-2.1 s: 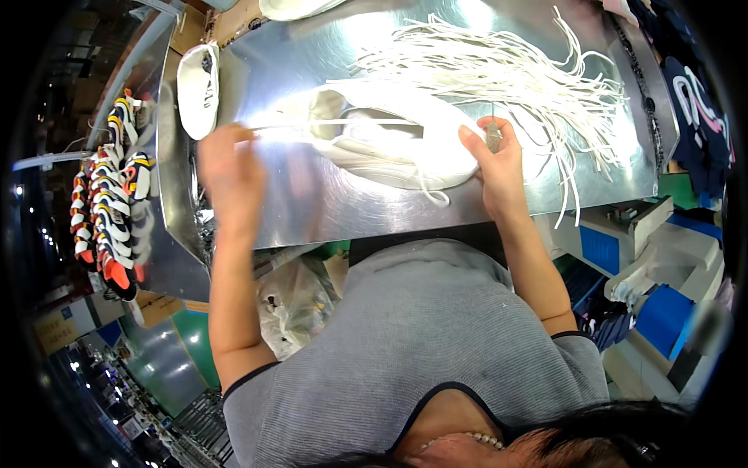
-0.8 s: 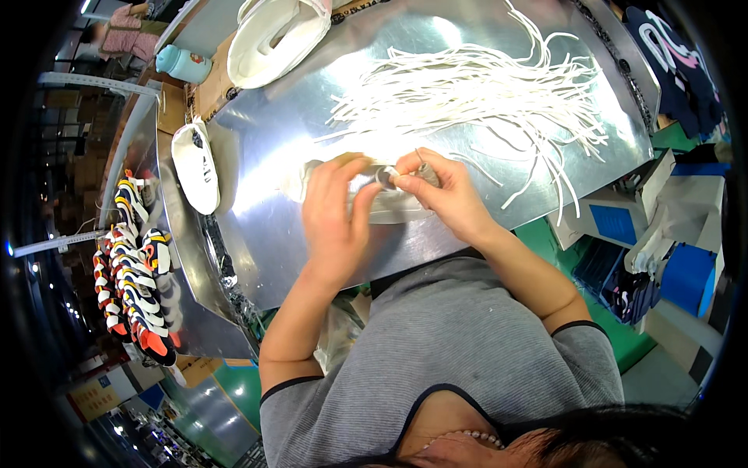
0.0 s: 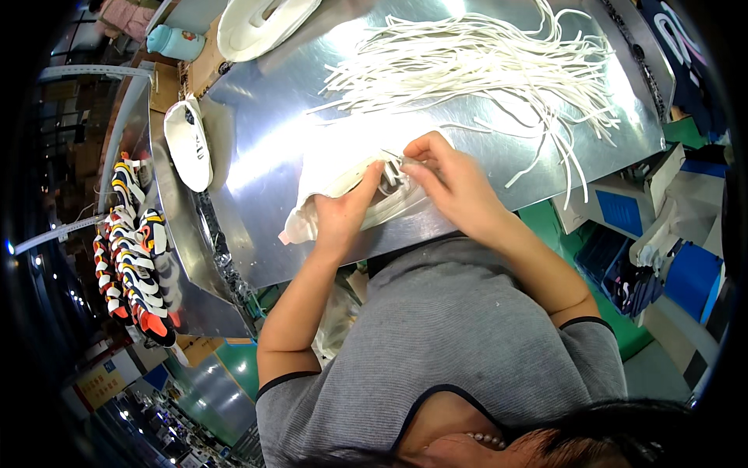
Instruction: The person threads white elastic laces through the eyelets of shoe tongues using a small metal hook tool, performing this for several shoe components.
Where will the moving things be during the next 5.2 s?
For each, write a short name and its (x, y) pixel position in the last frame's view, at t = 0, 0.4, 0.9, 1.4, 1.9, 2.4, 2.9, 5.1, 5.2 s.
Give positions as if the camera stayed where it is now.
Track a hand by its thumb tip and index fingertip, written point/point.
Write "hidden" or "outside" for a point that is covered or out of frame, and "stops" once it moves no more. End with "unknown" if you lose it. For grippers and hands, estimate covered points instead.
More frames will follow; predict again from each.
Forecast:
white shoe upper with pink heel: (362, 173) (367, 173) (371, 172) (361, 167) (375, 175) (377, 172) (380, 172) (376, 172) (386, 171)
white shoelace: (393, 171) (395, 170) (397, 176) (403, 168) (371, 181) (396, 181) (403, 184) hidden hidden
small metal hook tool: (409, 161) (407, 156) (405, 145) (402, 136) (406, 124) (420, 208) (416, 199) hidden hidden
left hand: (376, 163)/(370, 155) (383, 175)/(379, 162) (396, 177)/(401, 177) (395, 175)/(383, 150) (334, 222)/(320, 205) (389, 205)/(369, 188) (398, 209)/(390, 199) (385, 197)/(378, 176) (387, 191)/(376, 167)
right hand: (408, 170)/(410, 154) (410, 164)/(409, 149) (405, 168)/(407, 157) (403, 146)/(402, 132) (402, 132)/(407, 116) (421, 215)/(423, 199) (419, 207)/(424, 192) (394, 186)/(395, 167) (399, 180)/(398, 163)

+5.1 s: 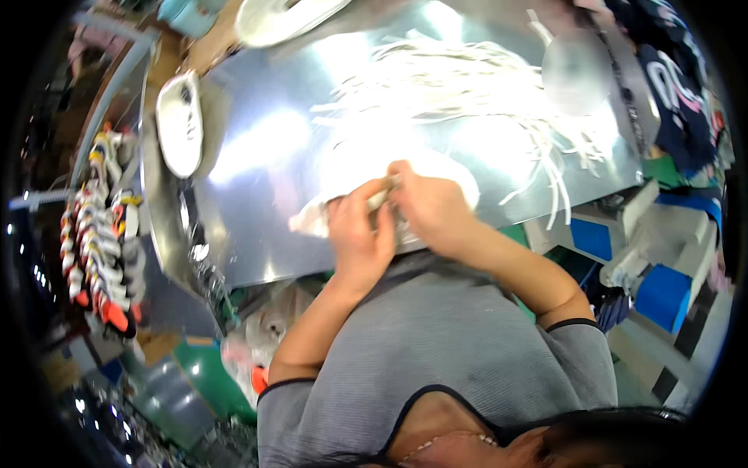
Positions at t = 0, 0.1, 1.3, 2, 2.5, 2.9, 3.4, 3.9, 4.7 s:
white shoe upper with pink heel: (380, 181) (389, 181) (368, 177) (382, 150) (382, 161) (382, 163) (379, 165) (386, 162) (400, 171)
white shoelace: hidden hidden hidden (404, 159) (411, 168) (408, 167) (406, 171) (402, 168) (426, 202)
small metal hook tool: hidden hidden hidden (446, 181) (439, 196) (429, 161) (433, 198) hidden hidden
left hand: (386, 207)/(382, 185) (388, 201)/(381, 176) (344, 184)/(324, 143) (398, 192)/(388, 181) (394, 193)/(393, 173) (403, 200)/(394, 177) (404, 193)/(388, 184) (405, 192)/(392, 189) (419, 205)/(416, 201)
right hand: (396, 197)/(398, 179) (401, 192)/(402, 175) (414, 173)/(416, 164) (438, 199)/(436, 194) (426, 204)/(423, 196) (426, 169)/(420, 153) (435, 203)/(439, 193) (416, 189)/(419, 182) (420, 184)/(417, 169)

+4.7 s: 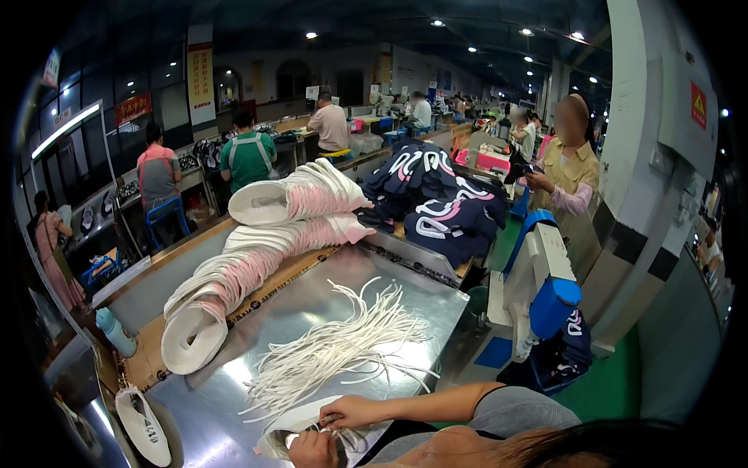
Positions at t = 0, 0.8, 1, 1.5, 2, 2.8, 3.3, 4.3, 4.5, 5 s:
white shoelace: (341, 436) (334, 423) (327, 426) (328, 433) (329, 433) (334, 431) (329, 431) (312, 425) stops
small metal hook tool: hidden (344, 384) (336, 398) (325, 417) (326, 424) (348, 397) (365, 443) (349, 442) (346, 442) (333, 440)
left hand: (330, 436)/(327, 435) (339, 444)/(330, 433) (335, 446)/(307, 421) (321, 429)/(299, 422) (319, 434)/(302, 424) (325, 437)/(306, 421) (315, 423)/(306, 414) (321, 447)/(306, 439) (318, 445)/(305, 442) (332, 448)/(323, 441)
right hand: (329, 428)/(322, 422) (331, 394)/(327, 389) (325, 410)/(321, 405) (321, 424)/(313, 413) (334, 426)/(334, 419) (336, 408)/(331, 400) (355, 450)/(343, 449) (342, 445)/(315, 436) (342, 445)/(328, 434) (331, 441)/(337, 438)

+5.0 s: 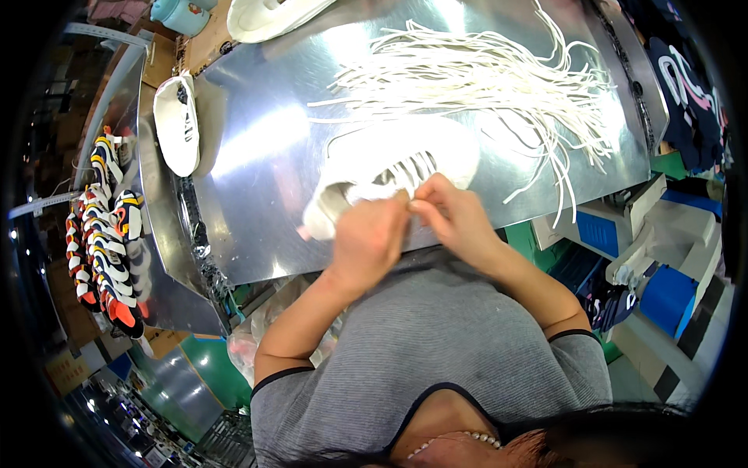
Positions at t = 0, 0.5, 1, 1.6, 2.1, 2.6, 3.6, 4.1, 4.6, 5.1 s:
white shoe upper with pink heel: (392, 170) (393, 195) (393, 203) (153, 194) (161, 138) (162, 141) stops
white shoelace: (407, 172) (419, 196) (424, 189) hidden hidden hidden hidden (172, 148) stops
small metal hook tool: (417, 204) (439, 153) (462, 154) (447, 151) hidden hidden hidden hidden (503, 26) hidden
stack of white and pink shoe uppers: hidden hidden hidden hidden hidden hidden outside (305, 19) (314, 32) (315, 25)
white shoe upper with pink heel: hidden hidden hidden hidden hidden hidden hidden (252, 78) (261, 111) (245, 120)
left hand: (407, 213)/(405, 199) (402, 233)/(398, 212) (360, 256)/(336, 233) (172, 135)/(170, 143) (210, 95)/(195, 83) outside outside (330, 21)/(315, 14) (311, 52)/(307, 44) (267, 58)/(282, 58)
right hand: (414, 205)/(423, 202) (432, 161)/(435, 145) (447, 158)/(450, 143) (434, 150)/(434, 147) (543, 42)/(547, 47) unknown

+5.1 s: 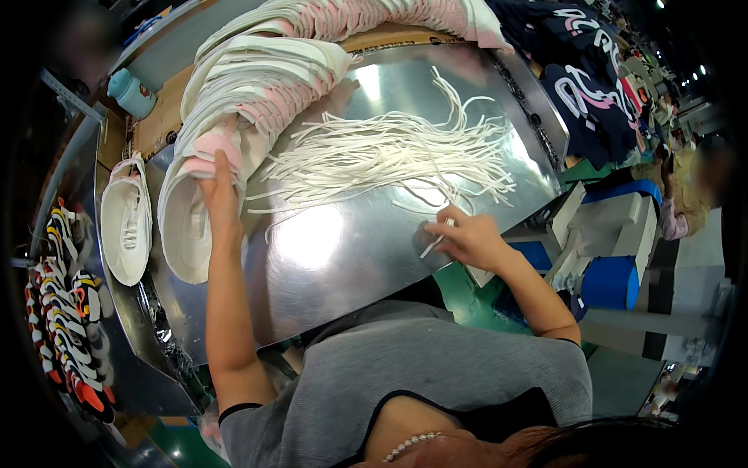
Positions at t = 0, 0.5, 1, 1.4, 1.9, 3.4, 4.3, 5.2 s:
small metal hook tool: hidden hidden hidden (437, 214) hidden (370, 270) (345, 249) (371, 296)
stack of white and pink shoe uppers: (251, 123) (218, 161) stops
white shoe upper with pink heel: (196, 211) (194, 266) (315, 263) (318, 277) (312, 272) (321, 267) (308, 274) (261, 205)
white shoelace: hidden hidden hidden (409, 214) (456, 129) (342, 297) (359, 284) (315, 232)
left hand: (212, 154)/(224, 152) (177, 268)/(180, 231) (249, 285)/(250, 262) (292, 294)/(290, 277) (329, 296)/(327, 280) (336, 261)/(342, 248) (345, 270)/(344, 251) (284, 247)/(279, 228)
right hand: (439, 252)/(433, 235) (457, 211)/(451, 199) (565, 150)/(558, 150) (422, 217)/(416, 205) (520, 93)/(510, 91) (354, 276)/(361, 252) (347, 255)/(348, 237) (359, 313)/(357, 309)

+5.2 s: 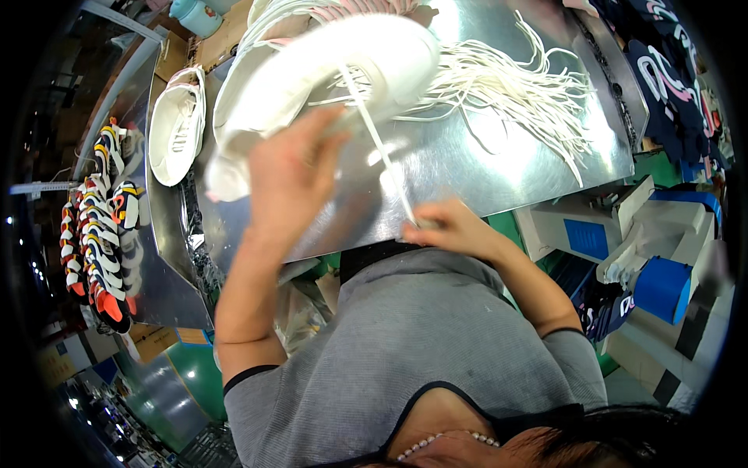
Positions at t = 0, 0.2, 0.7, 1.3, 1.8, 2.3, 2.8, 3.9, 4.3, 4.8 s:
small metal hook tool: (425, 223) (487, 279) (429, 150) (419, 153) (423, 172) (426, 188) (437, 205) (473, 156) (472, 156) (473, 147)
white shoe upper with pink heel: (321, 88) (308, 69) (370, 191) (360, 185) (372, 179) (385, 185) (379, 182) (388, 176) (381, 164) (385, 166)
white shoelace: (378, 143) (396, 140) (412, 189) (403, 186) (416, 180) (408, 173) (419, 186) (425, 199) (415, 202) (323, 166)
left hand: (340, 136)/(338, 114) (319, 107)/(311, 82) (388, 199)/(383, 181) (392, 187)/(388, 182) (404, 180)/(395, 178) (405, 194)/(399, 185) (395, 206)/(401, 195) (413, 173)/(414, 168) (373, 173)/(370, 167) (229, 190)/(232, 181)
right hand: (408, 239)/(407, 236) (474, 288)/(475, 282) (404, 159)/(404, 157) (393, 159)/(395, 158) (434, 170)/(437, 169) (431, 192)/(439, 188) (440, 208)/(449, 198) (445, 159)/(458, 150) (442, 158)/(458, 145) (451, 149)/(456, 143)

